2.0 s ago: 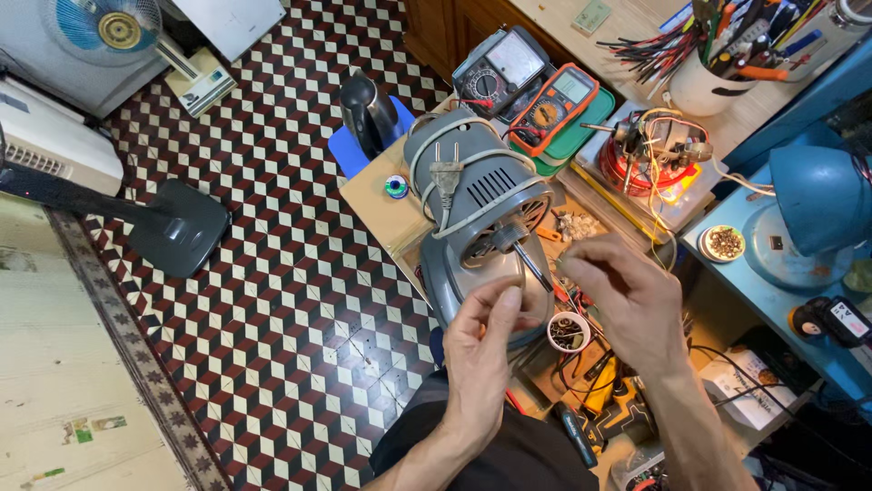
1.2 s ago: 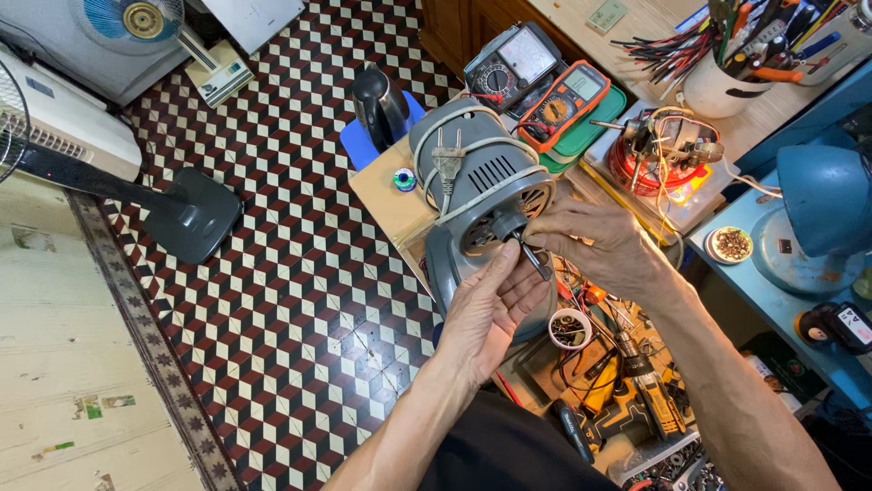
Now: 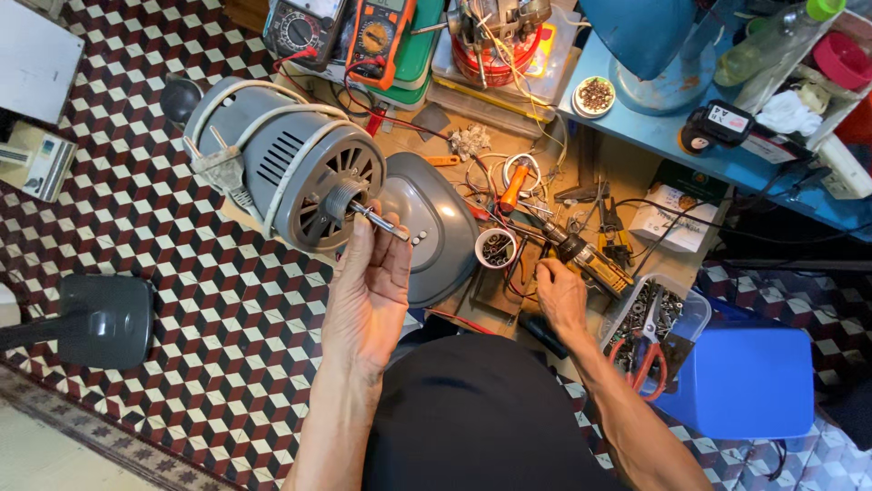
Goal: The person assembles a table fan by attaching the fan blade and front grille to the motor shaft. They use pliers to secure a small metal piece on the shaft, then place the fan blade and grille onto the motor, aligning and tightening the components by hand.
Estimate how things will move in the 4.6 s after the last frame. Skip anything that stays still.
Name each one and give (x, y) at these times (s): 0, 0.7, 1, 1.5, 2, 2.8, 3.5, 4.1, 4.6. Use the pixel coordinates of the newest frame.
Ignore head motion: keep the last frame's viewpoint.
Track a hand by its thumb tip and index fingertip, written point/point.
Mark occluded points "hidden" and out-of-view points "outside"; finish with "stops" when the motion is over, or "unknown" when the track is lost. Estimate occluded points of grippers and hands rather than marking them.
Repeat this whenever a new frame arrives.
small white cup of screws: (496, 248) (496, 248) (496, 248) (497, 250) (643, 178) (554, 152) (507, 138) stops
yellow and black cordless drill: (586, 262) (586, 262) (586, 262) (586, 262) (586, 262) (586, 262) (586, 262) (586, 262) (588, 290)
left hand: (356, 228)/(367, 215) (349, 237)/(364, 223) (346, 236)/(358, 224) (355, 230)/(362, 220) (357, 228)/(368, 220) (355, 224)/(372, 216) (354, 232)/(374, 223) (351, 237)/(366, 224) (341, 238)/(355, 227)
right hand: (537, 262)/(536, 259) (660, 233)/(657, 230) (614, 247)/(611, 244) (486, 274)/(517, 223) (606, 184)/(672, 162) (527, 164)/(574, 121) (507, 141)/(536, 99) (510, 262)/(511, 246) (565, 301)/(593, 299)

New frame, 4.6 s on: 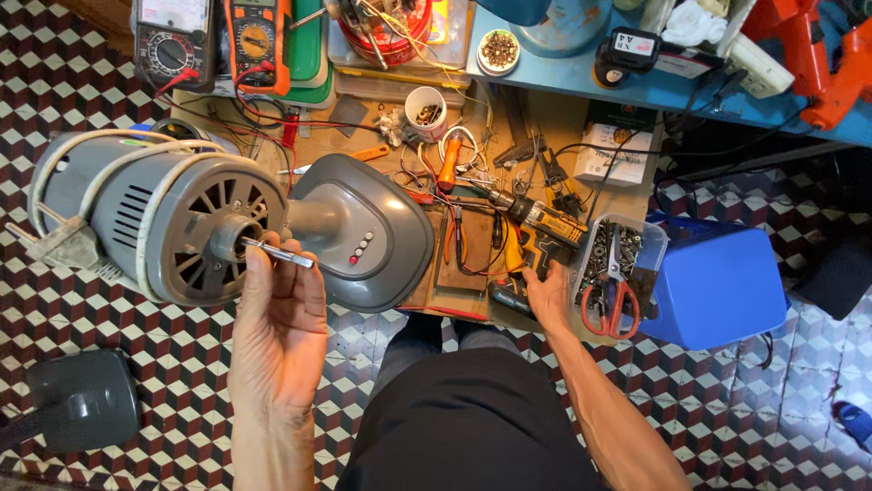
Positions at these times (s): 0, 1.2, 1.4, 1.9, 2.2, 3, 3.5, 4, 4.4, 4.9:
grey table fan body: (170, 225) (161, 230) (162, 229) (171, 226) (171, 223) (172, 188) (179, 170) (178, 152) (168, 150) (171, 153)
yellow and black cordless drill: (542, 239) (605, 280) (527, 269) (474, 239) stops
blue-handled pliers: hidden (530, 211) (530, 211) (530, 211) (530, 211) (579, 216) (390, 232) (357, 208) (336, 216) (331, 231)
left hand: (249, 259)/(265, 243) (247, 269)/(261, 253) (244, 272)/(260, 256) (248, 264)/(264, 248) (247, 264)/(263, 248) (266, 228)/(276, 218) (269, 207)/(286, 191) (275, 188)/(286, 178) (269, 187)/(288, 176) (273, 189)/(299, 190)
right hand: (523, 256)/(550, 247) (581, 276)/(577, 282) (507, 275)/(504, 282) (477, 261)/(474, 273) (528, 210)/(535, 201) (547, 227)/(532, 214) (416, 258)/(378, 244) (376, 226)/(369, 211) (368, 229)/(351, 226) (359, 240)/(332, 245)

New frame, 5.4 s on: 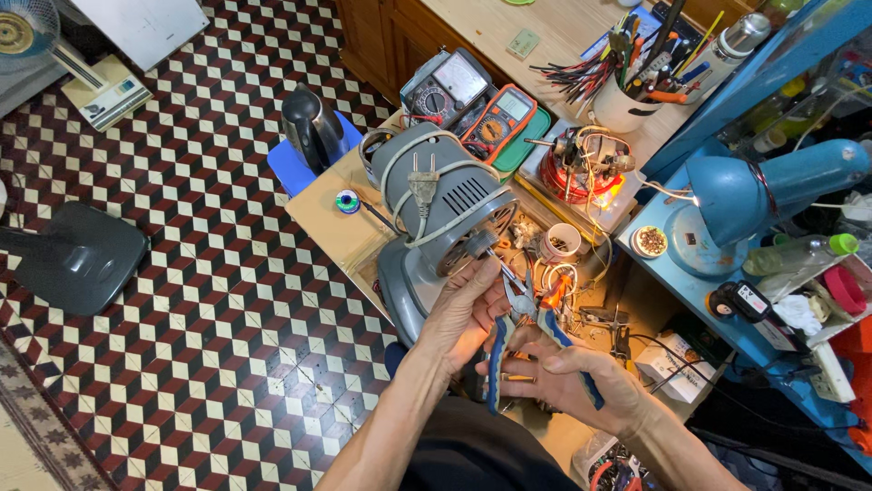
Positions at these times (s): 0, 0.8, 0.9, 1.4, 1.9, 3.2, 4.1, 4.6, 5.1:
grey table fan body: (444, 202) (449, 203) (450, 202) (450, 202) (451, 198) (453, 194) (442, 205) (445, 231) (444, 227)
blue-handled pliers: (526, 327) (549, 305) (549, 301) (554, 291) (553, 283) (559, 286) (583, 350) (604, 432) (588, 425)
left hand: (489, 263)/(497, 267) (493, 267)/(502, 263) (493, 267)/(500, 262) (494, 268)/(504, 260) (500, 259)/(512, 241) (508, 268)/(520, 243) (477, 272)/(490, 265) (477, 293)/(483, 286) (471, 300)/(474, 288)
right hand: (550, 357)/(506, 329) (562, 343)/(562, 347) (563, 336)/(570, 338) (561, 323)/(584, 332) (561, 316)/(573, 319) (555, 313)/(569, 317) (583, 363)/(569, 356) (588, 428)/(585, 439) (574, 340)/(575, 328)

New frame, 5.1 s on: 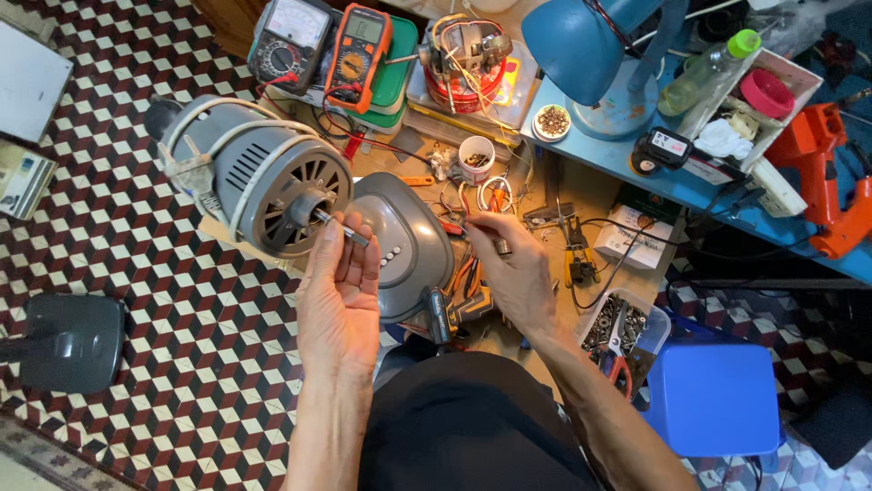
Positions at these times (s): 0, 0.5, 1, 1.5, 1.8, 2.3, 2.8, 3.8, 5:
grey table fan body: (262, 175) (257, 153) (257, 149) (254, 150) (248, 147) (249, 147) (258, 164) (256, 191) (270, 197)
blue-handled pliers: (548, 315) (513, 320) stops
left hand: (329, 240)/(337, 227) (351, 215)/(345, 194) (349, 212)/(345, 189) (350, 212)/(341, 188) (345, 208)/(333, 183) (344, 216)/(331, 194) (323, 220)/(338, 214) (313, 250)/(318, 239) (330, 249)/(344, 243)
right hand: (476, 239)/(477, 225) (353, 194)/(339, 182) (343, 192)/(340, 179) (347, 190)/(336, 175) (359, 186)/(345, 169) (350, 190)/(335, 175) (352, 206)/(342, 196) (525, 238)/(522, 237) (468, 214)/(462, 201)

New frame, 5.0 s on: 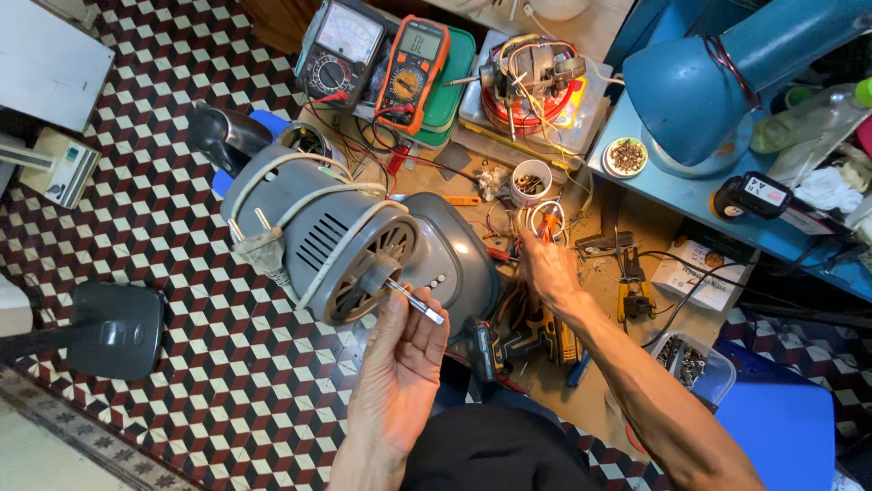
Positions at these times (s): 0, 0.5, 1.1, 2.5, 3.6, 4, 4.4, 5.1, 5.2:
grey table fan body: (330, 245) (338, 234) (332, 242) (312, 266) (336, 220) (338, 219) (323, 234) (311, 262) (311, 262)
thin metal rod tool: hidden hidden hidden hidden (453, 291) (436, 284) (422, 313) (580, 421) (591, 439)
left hand: (391, 303)/(404, 295) (405, 295)/(413, 287) (401, 302)/(411, 295) (384, 328)/(398, 312) (405, 280)/(417, 275) (404, 276)/(417, 271) (395, 294)/(415, 285) (564, 345)/(569, 343) (565, 324)/(569, 324)
right hand: (523, 244)/(516, 229) (548, 284)/(545, 272) (537, 251)/(529, 247) (561, 190)/(559, 199) (457, 312)/(440, 271) (453, 317)/(424, 253) (441, 341)/(425, 287) (588, 397)/(574, 362) (602, 385)/(586, 365)

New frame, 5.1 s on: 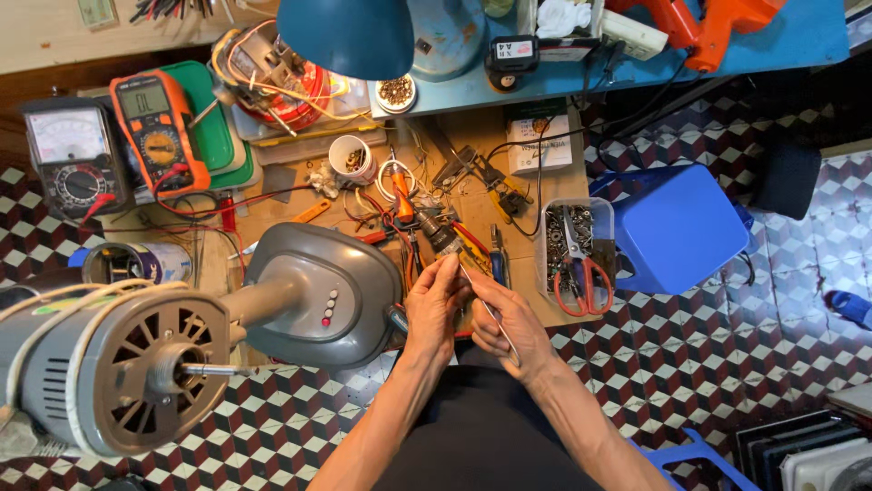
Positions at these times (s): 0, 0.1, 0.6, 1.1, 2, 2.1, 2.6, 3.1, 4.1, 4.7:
blue-handled pliers: (497, 259) (497, 259) (497, 259) (498, 266) (426, 206) (422, 206) (414, 206) (416, 210) (427, 216) (429, 217)
small metal shaft pin: (454, 256) (448, 244) (433, 238) (422, 237) (365, 174) (359, 171) (360, 171) (363, 167) (380, 163) (382, 163)
thin metal rod tool: (489, 311) (514, 318) (562, 249) hidden hidden hidden hidden hidden hidden hidden
left hand: (447, 260)/(454, 256) (439, 242)/(446, 240) (427, 245)/(431, 236) (415, 241)/(418, 236) (362, 185)/(351, 166) (358, 182)/(340, 157) (362, 186)/(340, 154) (365, 185)/(345, 154) (382, 180)/(363, 148) (386, 182)/(366, 147)
right hand: (481, 288)/(459, 268) (494, 271)/(479, 263) (562, 267)/(567, 255) (478, 250)/(509, 240) (415, 227)/(428, 239) (413, 226)/(419, 230) (404, 228)/(410, 230) (393, 241)/(428, 251) (417, 237)/(416, 238) (419, 236)/(418, 240)

